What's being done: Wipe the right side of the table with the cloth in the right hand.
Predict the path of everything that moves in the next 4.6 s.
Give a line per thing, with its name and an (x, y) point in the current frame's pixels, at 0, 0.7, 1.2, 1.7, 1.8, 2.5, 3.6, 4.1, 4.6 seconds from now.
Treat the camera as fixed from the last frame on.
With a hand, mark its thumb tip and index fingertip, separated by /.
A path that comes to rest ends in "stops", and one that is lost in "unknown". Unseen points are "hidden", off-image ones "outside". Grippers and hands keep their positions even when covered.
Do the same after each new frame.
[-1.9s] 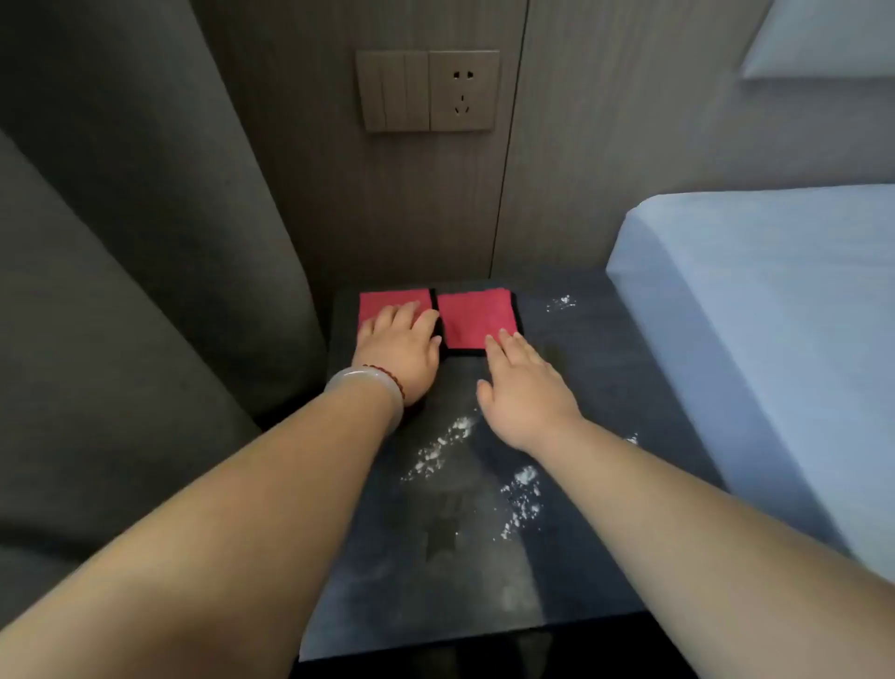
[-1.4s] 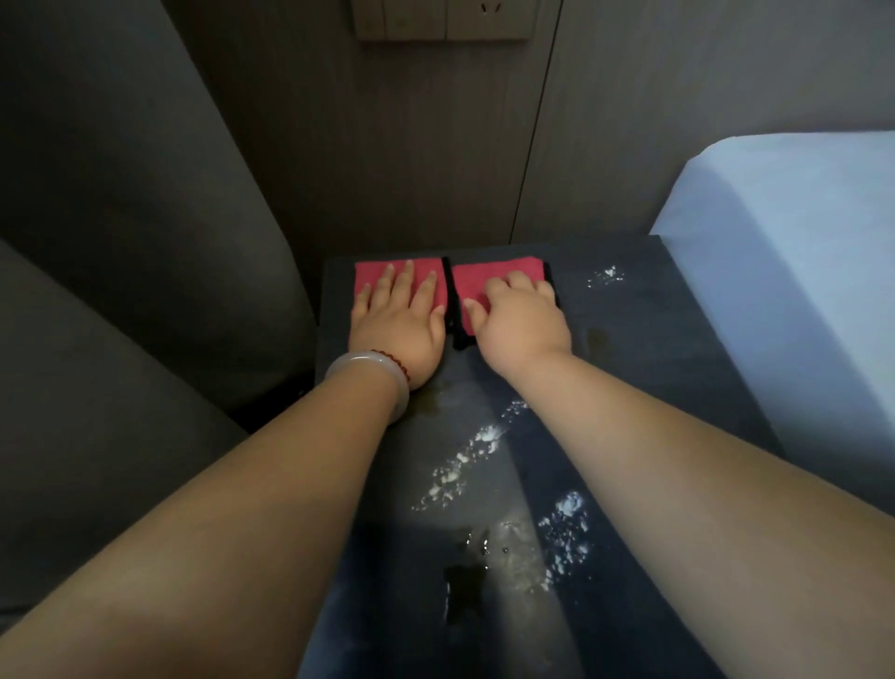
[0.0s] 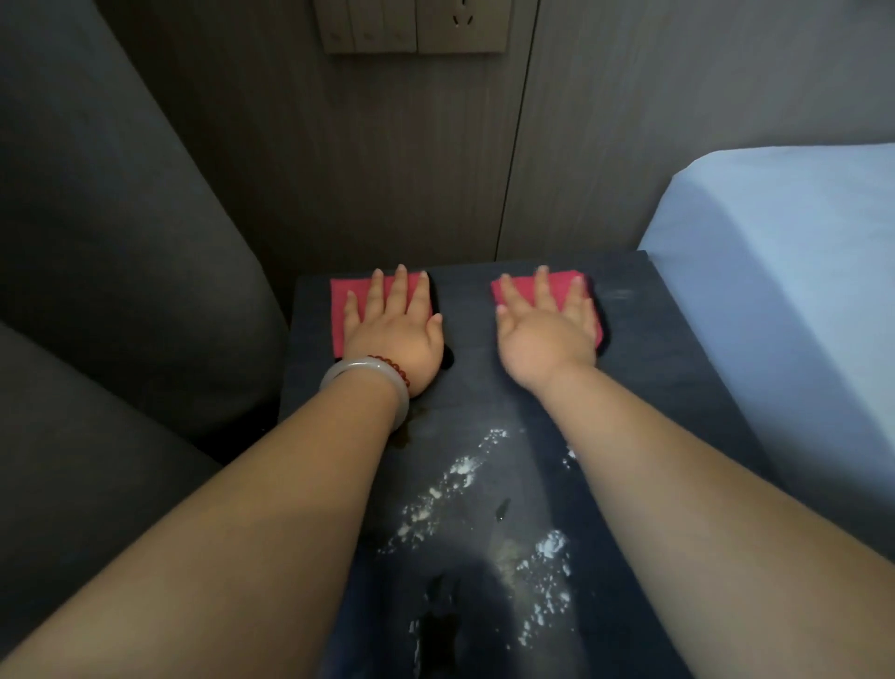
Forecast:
red cloth with black trim: (545, 308) (602, 308) (507, 315) (609, 281) (620, 286) (563, 317) (515, 403) (594, 386) (686, 375)
right hand: (502, 306)/(504, 275) (564, 301)/(567, 270) (481, 324)/(468, 289) (583, 287)/(576, 250) (589, 286)/(597, 249) (548, 329)/(531, 289) (499, 421)/(472, 369) (589, 401)/(561, 352) (662, 373)/(655, 332)

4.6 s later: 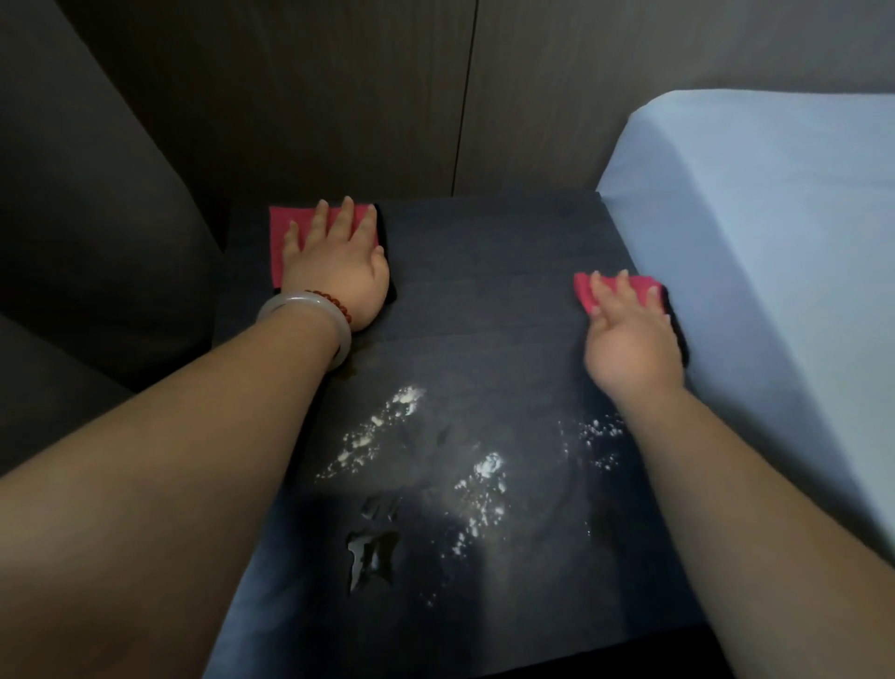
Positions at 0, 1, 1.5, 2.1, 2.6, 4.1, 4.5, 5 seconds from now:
red cloth with black trim: (628, 311) (542, 373) (485, 415) (605, 388) (507, 426) (611, 444) (549, 487) (675, 471)
left hand: (374, 243)/(366, 201) (317, 383)/(313, 334) (320, 381)/(320, 337) stops
right hand: (606, 309)/(602, 271) (511, 389)/(501, 333) (467, 434)/(437, 381) (583, 388)/(576, 338) (489, 456)/(465, 388) (590, 465)/(573, 393) (506, 506)/(497, 432) (632, 466)/(627, 409)

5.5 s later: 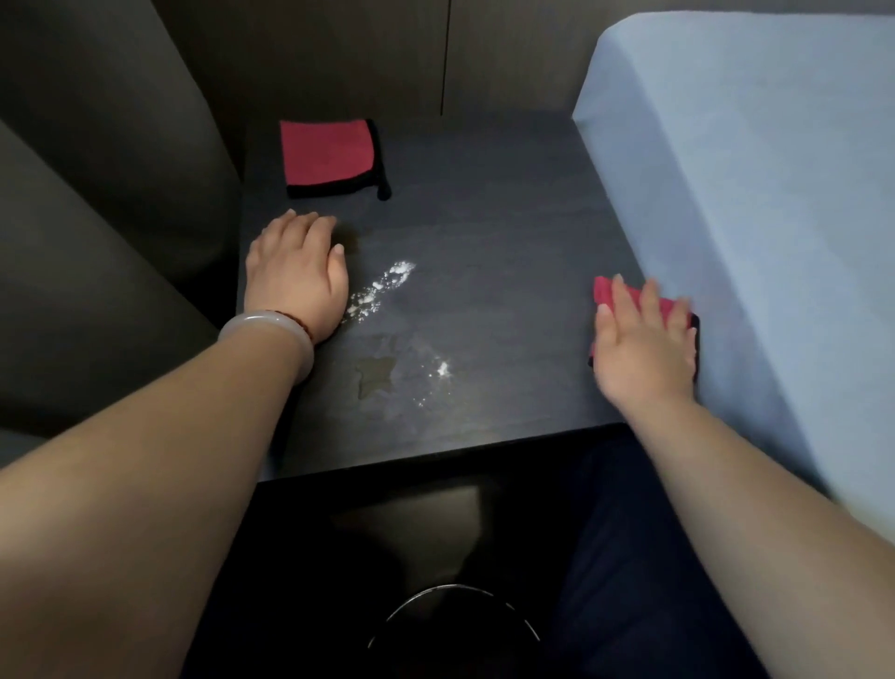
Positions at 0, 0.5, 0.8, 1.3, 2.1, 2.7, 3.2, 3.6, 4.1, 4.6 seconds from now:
red cloth with black trim: (645, 321) (585, 318) (523, 338) (502, 331) (435, 325) (431, 261) (445, 320) (428, 204) (431, 223) (430, 205)
left hand: (333, 247)/(326, 219) (332, 247)/(327, 220) (331, 248)/(326, 222) (332, 246)/(327, 221) (333, 246)/(328, 220) (329, 246)/(323, 221) (331, 245)/(325, 220) (332, 245)/(328, 220) (330, 246)/(325, 222) (342, 229)/(338, 191)
right hand: (604, 309)/(623, 276) (542, 307)/(563, 274) (480, 344)/(489, 296) (449, 337)/(465, 285) (402, 334)/(397, 291) (398, 256)/(399, 217) (408, 321)/(410, 274) (391, 197)/(397, 167) (397, 216)/(402, 181) (398, 202)/(400, 167)

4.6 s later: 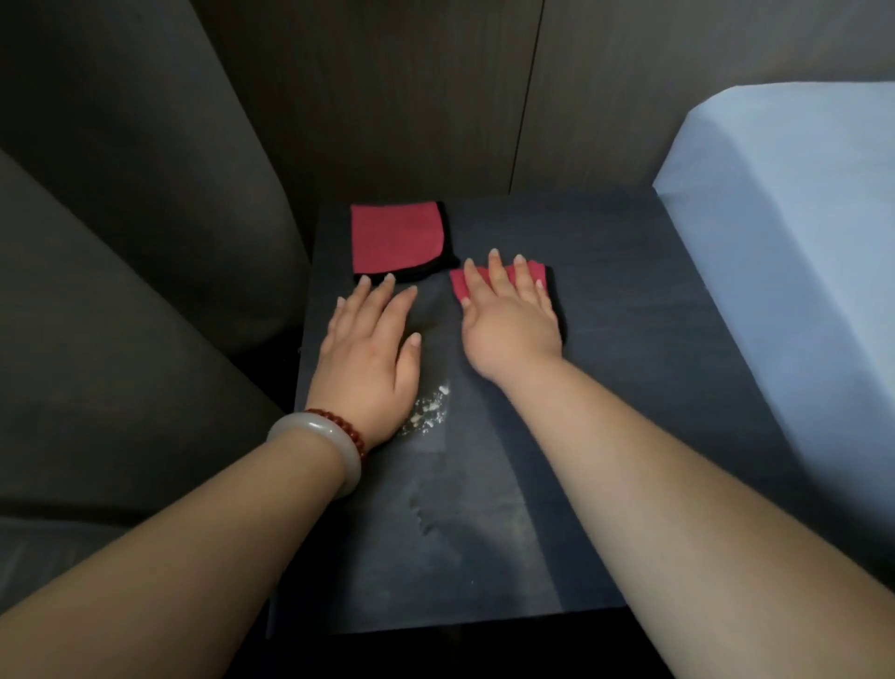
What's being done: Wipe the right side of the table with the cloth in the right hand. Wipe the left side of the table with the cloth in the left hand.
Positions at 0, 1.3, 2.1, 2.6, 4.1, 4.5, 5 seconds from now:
red cloth with black trim: (399, 239) (399, 239) (399, 239) (399, 239) (381, 344) stops
red cloth with black trim: (503, 297) (498, 253) (568, 263) (475, 334) (441, 243) (460, 239) (550, 236)
left hand: (412, 334)/(409, 287) (400, 258)/(396, 222) (400, 258)/(396, 223) (397, 259)/(395, 224) (419, 339)/(414, 293) (418, 338)/(414, 287) (429, 338)/(404, 281)
right hand: (470, 294)/(472, 255) (470, 247)/(470, 211) (536, 252)/(541, 219) (485, 317)/(489, 270) (490, 266)/(469, 245) (426, 266)/(426, 229) (478, 288)/(507, 237)

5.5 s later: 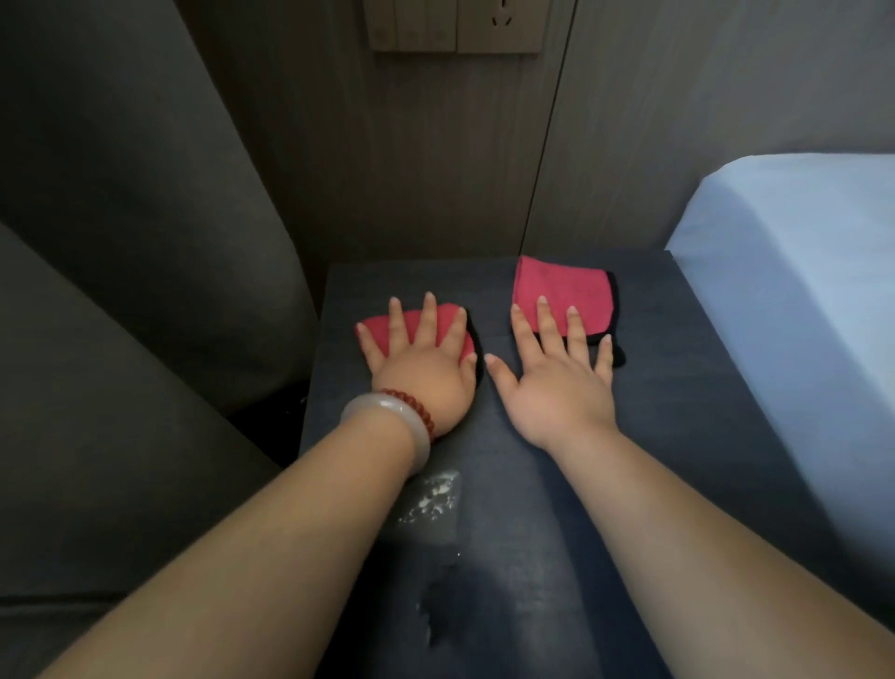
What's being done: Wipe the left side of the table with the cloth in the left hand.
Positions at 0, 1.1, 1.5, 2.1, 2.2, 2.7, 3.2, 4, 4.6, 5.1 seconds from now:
red cloth with black trim: (417, 347) (395, 299) (368, 307) (399, 391) (421, 441) (383, 426) (382, 439) (395, 587) (342, 587) (316, 615)
left hand: (468, 348)/(458, 301) (437, 300)/(431, 265) (415, 306)/(409, 273) (446, 392)/(444, 344) (477, 457)/(483, 398) (430, 425)/(429, 372) (430, 440)/(429, 383) (455, 583)/(459, 502) (404, 577)/(408, 502) (379, 602)/(373, 521)
right hand: (492, 352)/(518, 302) (511, 350)/(520, 302) (514, 350)/(521, 303) (528, 350)/(524, 303) (540, 348)/(535, 303) (533, 404)/(540, 356) (536, 415)/(540, 365) (533, 456)/(531, 402) (542, 473)/(534, 420) (552, 474)/(542, 418)

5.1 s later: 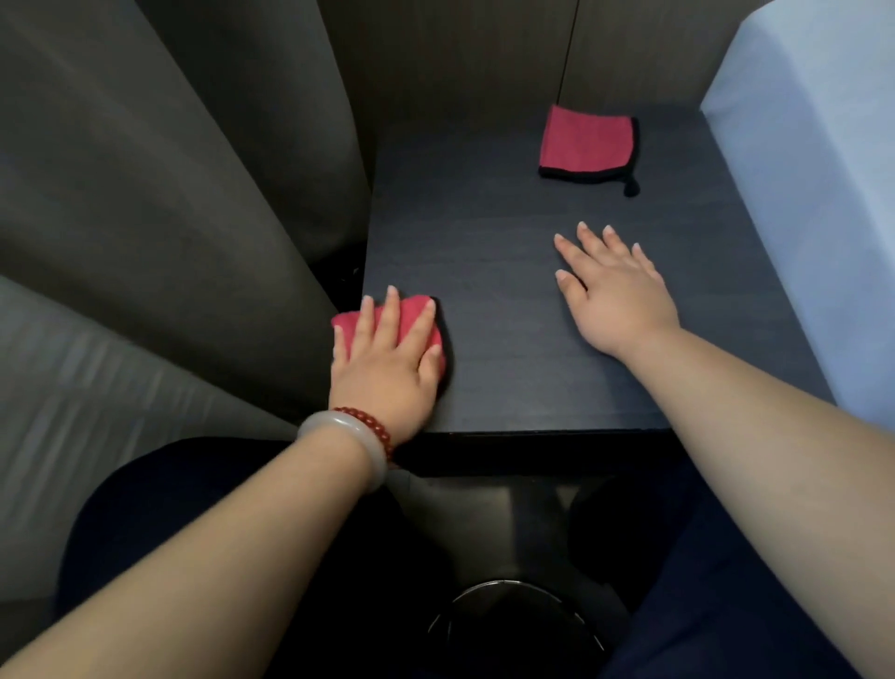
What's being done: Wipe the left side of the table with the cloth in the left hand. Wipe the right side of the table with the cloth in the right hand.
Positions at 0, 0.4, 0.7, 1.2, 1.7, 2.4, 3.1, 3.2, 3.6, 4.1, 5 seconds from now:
red cloth with black trim: (390, 343) (421, 332) (489, 357) (428, 275) (428, 244) (454, 229) (463, 133) stops
red cloth with black trim: (587, 144) (587, 144) (587, 144) (587, 144) (587, 144) (587, 144) (587, 144) (587, 144) (587, 144) (589, 144) (570, 191)
left hand: (432, 343)/(426, 297) (465, 335)/(463, 291) (535, 374)/(546, 324) (473, 278)/(466, 238) (475, 250)/(463, 215) (495, 255)/(481, 207) (504, 164)/(482, 130) (499, 163)/(482, 128) (514, 218)/(502, 182) stops
right hand: (565, 269)/(561, 234) (570, 270)/(564, 234) (571, 271)/(564, 236) (573, 269)/(564, 235) (574, 268)/(565, 233) (573, 267)/(564, 232) (571, 263)/(560, 230) (572, 262)/(561, 229) (570, 263)/(558, 228) (554, 169)/(581, 134) (540, 190)/(542, 152)

